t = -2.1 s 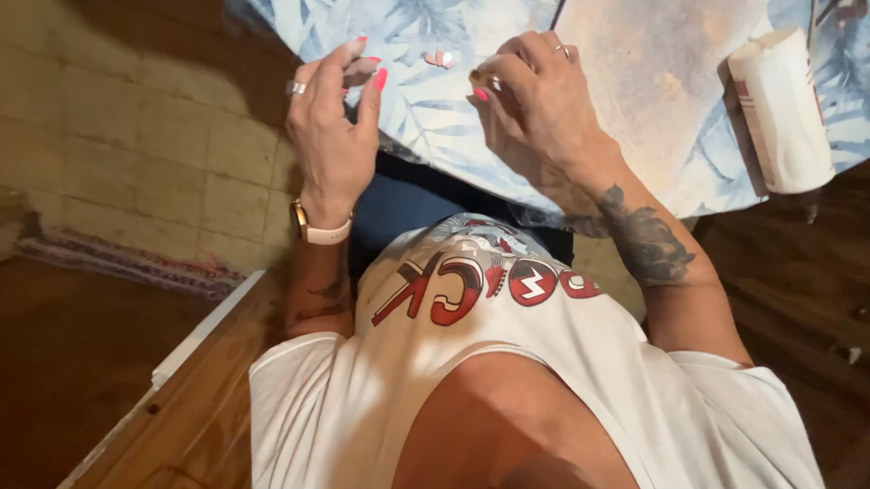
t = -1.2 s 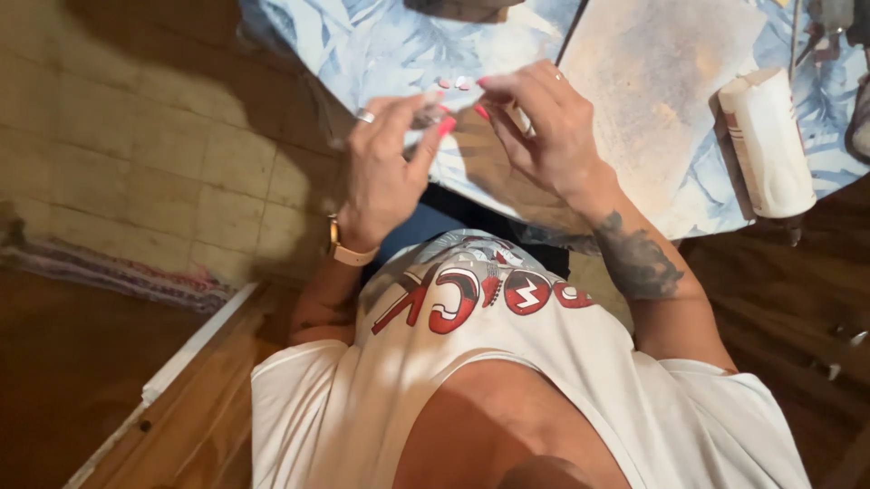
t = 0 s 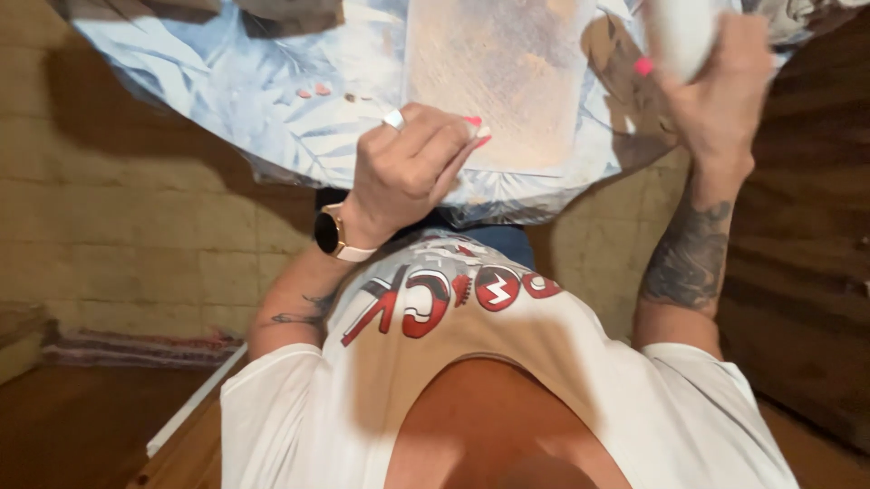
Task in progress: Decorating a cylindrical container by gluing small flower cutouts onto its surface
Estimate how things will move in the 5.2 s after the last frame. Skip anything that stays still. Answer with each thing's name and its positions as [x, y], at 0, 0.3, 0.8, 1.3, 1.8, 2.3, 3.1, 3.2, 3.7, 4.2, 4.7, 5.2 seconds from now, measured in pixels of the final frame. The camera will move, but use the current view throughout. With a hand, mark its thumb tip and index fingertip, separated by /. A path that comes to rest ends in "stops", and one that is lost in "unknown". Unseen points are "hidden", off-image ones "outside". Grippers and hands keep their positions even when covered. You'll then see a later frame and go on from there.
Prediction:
white glue bottle with brown nozzle: [682, 34] [789, 66] [762, 107] [754, 117] [756, 121] [757, 123] [652, 18] [645, 15] [656, 51] stops
small pink petal piece: [483, 130] [498, 124] [512, 132] [507, 136] [510, 137] [511, 138] [492, 136] [486, 121] [406, 75] outside outside outside
left hand: [477, 131]/[463, 136] [491, 121]/[477, 133] [505, 125]/[479, 150] [494, 121]/[477, 152] [496, 122]/[479, 153] [496, 123]/[482, 154] [489, 146]/[475, 156] [477, 128]/[472, 143] [401, 83]/[406, 103] [278, 4]/[304, 29] outside outside
right hand: [646, 51]/[704, 36] outside [688, 158]/[749, 52] [677, 153]/[740, 63] [674, 154]/[734, 72] [673, 149]/[736, 76] [670, 77]/outside [660, 63]/outside [419, 70]/[391, 49] outside outside outside

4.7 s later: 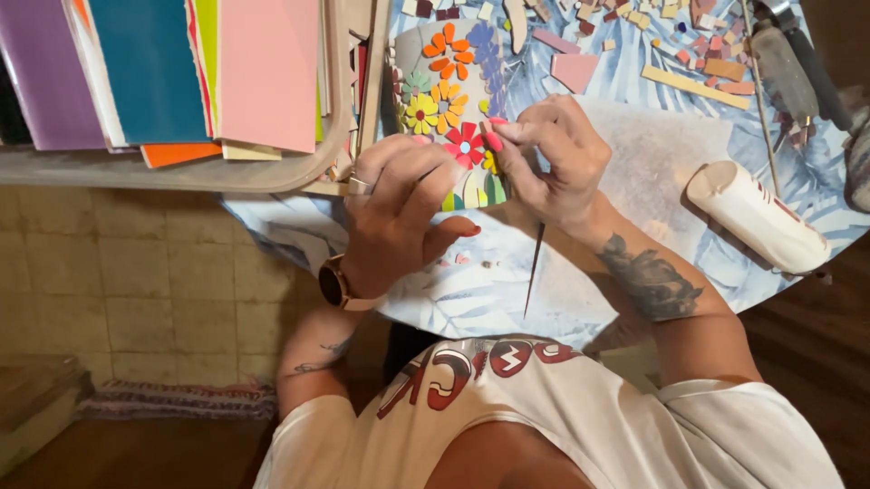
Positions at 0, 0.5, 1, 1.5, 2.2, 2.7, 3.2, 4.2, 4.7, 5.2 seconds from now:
small pink petal piece: [485, 128] [480, 118] [489, 114] [499, 107] stops
cylindrical container with flower mosaic: [449, 114] [450, 115] [450, 110] [450, 108] [451, 106] [451, 104] [453, 102] [458, 100] [461, 97] [464, 96]
left hand: [470, 235]/[457, 168] [486, 219]/[462, 130] [505, 209]/[473, 123] [512, 206]/[473, 116] [516, 206]/[482, 115] [514, 206]/[480, 115] [515, 204]/[481, 111] [517, 203]/[479, 112] stops
right hand: [493, 133]/[502, 129] [493, 129]/[498, 125] [494, 132]/[503, 123] [501, 125]/[508, 122] [495, 121]/[503, 110] [497, 120]/[503, 105] [497, 120]/[503, 105] [500, 115]/[501, 110] [529, 121]/[511, 105] [524, 127]/[501, 110]

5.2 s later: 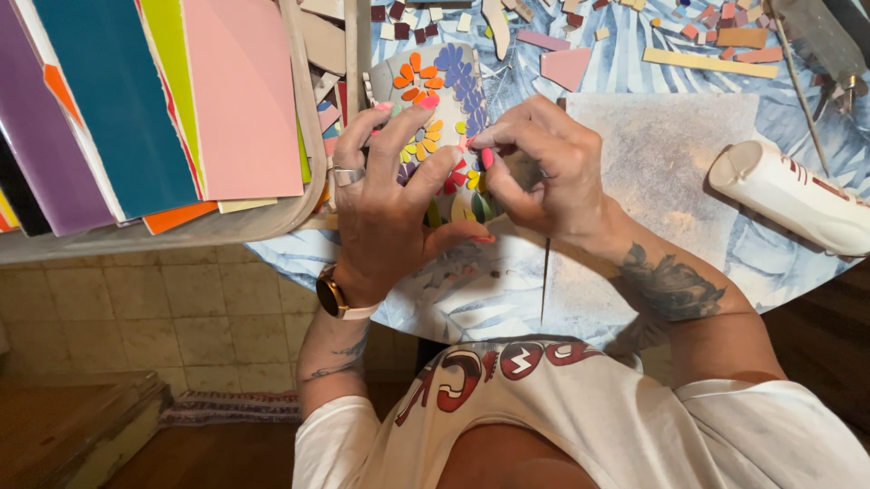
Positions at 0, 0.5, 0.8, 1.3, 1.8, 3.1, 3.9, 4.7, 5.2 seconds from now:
white glue bottle with brown nozzle: [791, 198] [791, 198] [791, 198] [791, 198] [791, 198] [791, 198] [791, 198] outside outside
small pink petal piece: [464, 143] [462, 142] [463, 143] [463, 144] [469, 168] hidden hidden hidden hidden
small pink petal piece: hidden hidden hidden hidden hidden [486, 299] [688, 360] [715, 342] [741, 353]
cylindrical container with flower mosaic: [435, 133] [434, 134] [434, 135] [435, 136] [442, 172] hidden hidden hidden hidden
left hand: [486, 241]/[451, 154] [483, 241]/[453, 151] [486, 241]/[451, 154] [486, 244]/[451, 156] [476, 330]/[433, 249] [461, 341]/[453, 330] [683, 356]/[670, 348] [710, 339]/[692, 341] [736, 346]/[699, 351]
right hand: [503, 152]/[476, 140] [499, 152]/[475, 140] [502, 150]/[477, 141] [499, 155]/[473, 140] [596, 192]/[578, 183] [499, 296]/[499, 291] [702, 364]/[717, 378] outside outside

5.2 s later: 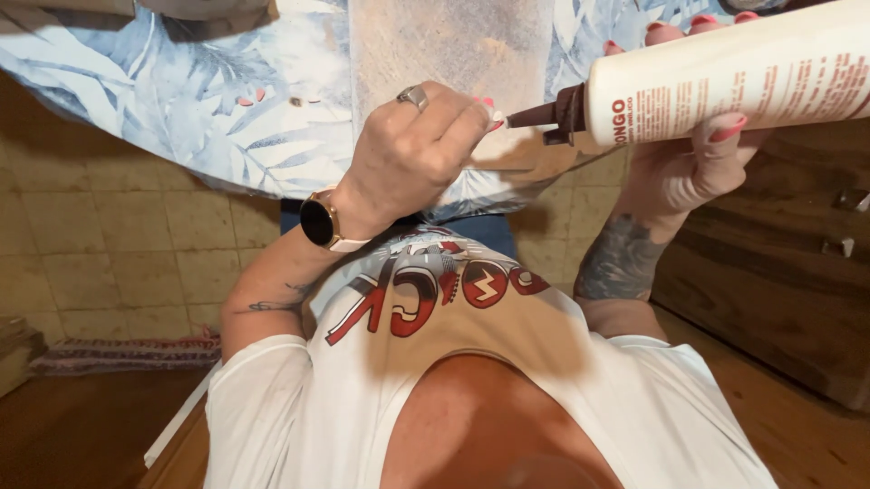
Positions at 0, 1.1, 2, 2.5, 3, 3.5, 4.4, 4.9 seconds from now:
white glue bottle with brown nozzle: [727, 79] [732, 86] [739, 90] [739, 84] [739, 78] outside outside outside
small pink petal piece: [496, 117] [500, 125] [502, 125] [501, 124] [500, 132] [471, 140] [401, 150] outside
left hand: [484, 102]/[462, 125] [483, 106]/[470, 136] [486, 107]/[471, 136] [487, 109]/[473, 134] [454, 112]/[465, 145] [462, 147]/[480, 150] [393, 155]/[416, 165] [158, 28]/[165, 1]
right hand: [730, 123]/[743, 24] [723, 131]/[760, 46] [730, 129]/[770, 49] [724, 128]/[774, 44] [717, 120]/[821, 51] [619, 13]/outside [418, 159]/[397, 134] outside

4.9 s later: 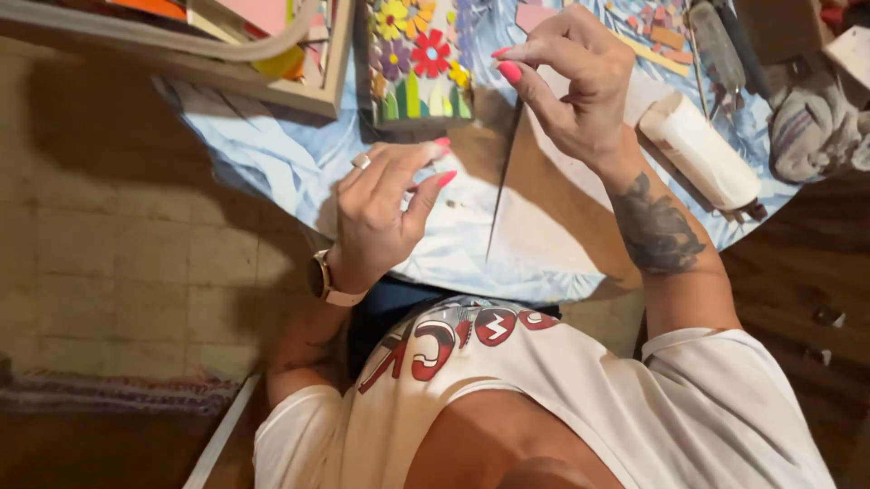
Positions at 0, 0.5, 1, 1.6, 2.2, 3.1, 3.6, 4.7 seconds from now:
small pink petal piece: [496, 61] [453, 28] [454, 31] [458, 28] [455, 30] outside [460, 22] [469, 10]
cylindrical container with flower mosaic: [421, 48] [421, 48] [421, 48] [421, 48] [421, 48] [421, 48] [426, 32] [428, 29]
left hand: [440, 173]/[439, 149] [408, 123]/[378, 86] [397, 128]/[379, 93] [396, 129]/[381, 92] [394, 133]/[382, 92] [417, 40]/outside [421, 50]/[428, 12] [483, 72]/[450, 26]
right hand: [510, 63]/[506, 54] [462, 32]/[462, 14] [467, 30]/[467, 22] [469, 25]/[478, 24] [464, 32]/[476, 25] outside [452, 32]/[453, 18] [486, 2]/outside

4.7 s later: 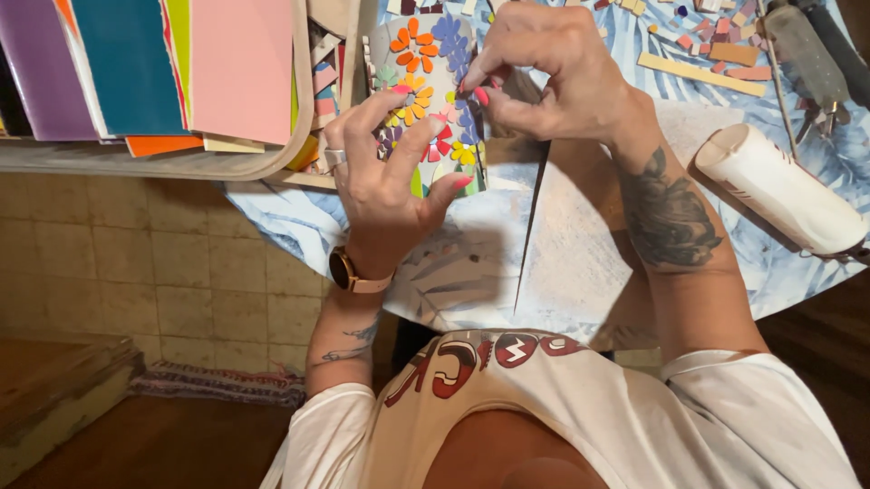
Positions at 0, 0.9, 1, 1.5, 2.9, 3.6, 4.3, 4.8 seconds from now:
left hand: [462, 182]/[437, 121] [453, 195]/[413, 129] [445, 209]/[400, 140] [441, 213]/[400, 140] [396, 245]/[369, 171] [396, 245]/[369, 171] [395, 247]/[368, 172] [389, 260]/[388, 218]
right hand: [479, 84]/[467, 85] [467, 102]/[453, 98] [465, 106]/[454, 98] [468, 109]/[453, 108] [469, 76]/[455, 77] [474, 86]/[461, 81] [470, 88]/[458, 83] outside/[523, 22]

